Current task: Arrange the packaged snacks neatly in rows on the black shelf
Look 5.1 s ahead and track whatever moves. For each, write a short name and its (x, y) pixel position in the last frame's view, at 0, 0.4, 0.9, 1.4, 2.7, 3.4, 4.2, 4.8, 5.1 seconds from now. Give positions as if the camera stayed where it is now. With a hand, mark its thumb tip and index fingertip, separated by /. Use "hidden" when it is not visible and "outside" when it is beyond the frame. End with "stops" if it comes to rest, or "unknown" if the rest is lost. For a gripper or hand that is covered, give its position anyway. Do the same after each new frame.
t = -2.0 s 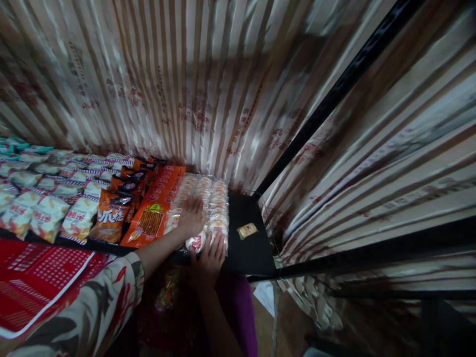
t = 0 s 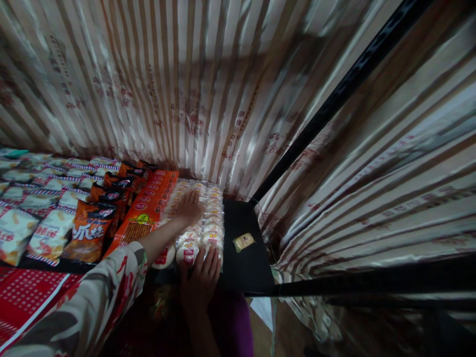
left hand: (203, 207)/(198, 196) (203, 205)/(198, 194) (203, 202)/(201, 193) (220, 226)/(222, 216) (159, 293)/(166, 273) (193, 292)/(203, 274) (207, 271)/(213, 254) (207, 271)/(212, 253) (198, 266)/(203, 247)
right hand: (181, 263)/(204, 248) (182, 262)/(204, 247) (182, 262)/(204, 247) (182, 263)/(206, 248) (199, 282)/(213, 264) (229, 249)/(231, 237) (225, 239)/(224, 229) stops

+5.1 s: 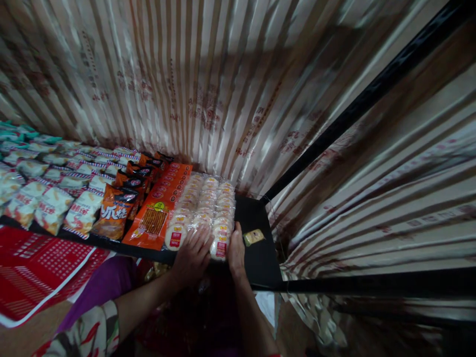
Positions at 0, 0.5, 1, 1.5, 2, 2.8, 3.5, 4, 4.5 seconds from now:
left hand: (210, 254)/(215, 238) (213, 256)/(214, 234) (212, 256)/(212, 234) (212, 256)/(211, 233) (223, 256)/(225, 235) (222, 251)/(223, 233) (226, 243)/(228, 225) (219, 218)/(218, 202) (219, 217)/(219, 202)
right hand: (237, 232)/(238, 223) (235, 220)/(237, 212) (233, 221)/(234, 212) (232, 220)/(234, 213) (239, 213)/(239, 208) (234, 209)/(235, 204) (240, 204)/(239, 201) unknown

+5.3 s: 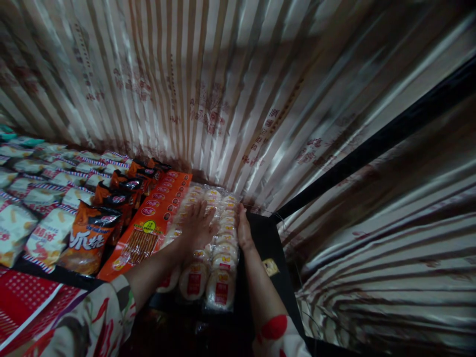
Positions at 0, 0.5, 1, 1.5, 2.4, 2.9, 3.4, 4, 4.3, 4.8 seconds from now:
left hand: (216, 226)/(214, 210) (216, 226)/(214, 210) (216, 225)/(213, 209) (228, 289)/(230, 262) (224, 306)/(228, 276) (205, 331)/(214, 299) (168, 324)/(173, 292) (133, 295)/(141, 270) (140, 253)/(152, 238) (157, 222)/(169, 213)

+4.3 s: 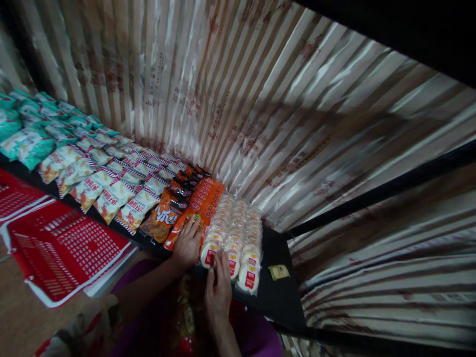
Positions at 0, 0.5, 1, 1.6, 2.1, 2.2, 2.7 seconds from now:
left hand: (198, 237)/(205, 228) (203, 217)/(210, 213) (211, 220)/(214, 211) (210, 219)/(214, 211) (210, 205)/(211, 201) stops
right hand: (213, 271)/(215, 254) (224, 275)/(225, 260) (227, 276)/(228, 262) (230, 278)/(230, 265) (235, 283)/(234, 271) stops

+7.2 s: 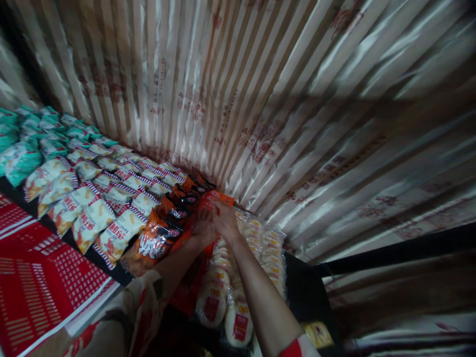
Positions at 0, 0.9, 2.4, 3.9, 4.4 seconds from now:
clear packet of round white rice crackers: hidden (270, 329) (270, 329) (270, 329) (262, 335)
left hand: (216, 225)/(217, 214) (200, 240)/(202, 226) (197, 310)/(205, 287) outside outside
right hand: (214, 209)/(205, 204) (199, 224)/(191, 219) (250, 343)/(247, 318) outside/(291, 348) outside/(281, 333)

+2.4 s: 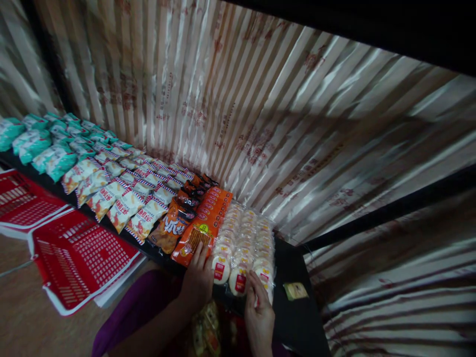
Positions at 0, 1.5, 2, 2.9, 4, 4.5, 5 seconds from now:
left hand: (210, 271)/(215, 256) (231, 327)/(244, 309) (244, 343)/(255, 320) (252, 339)/(259, 317) (249, 348)/(260, 329) (253, 336)/(261, 315) (251, 335)/(264, 313)
right hand: (249, 286)/(246, 275) (280, 315)/(278, 299) (276, 308)/(271, 290) (283, 309)/(274, 290) (286, 306)/(277, 291) (282, 300)/(273, 283) (270, 297)/(272, 283)

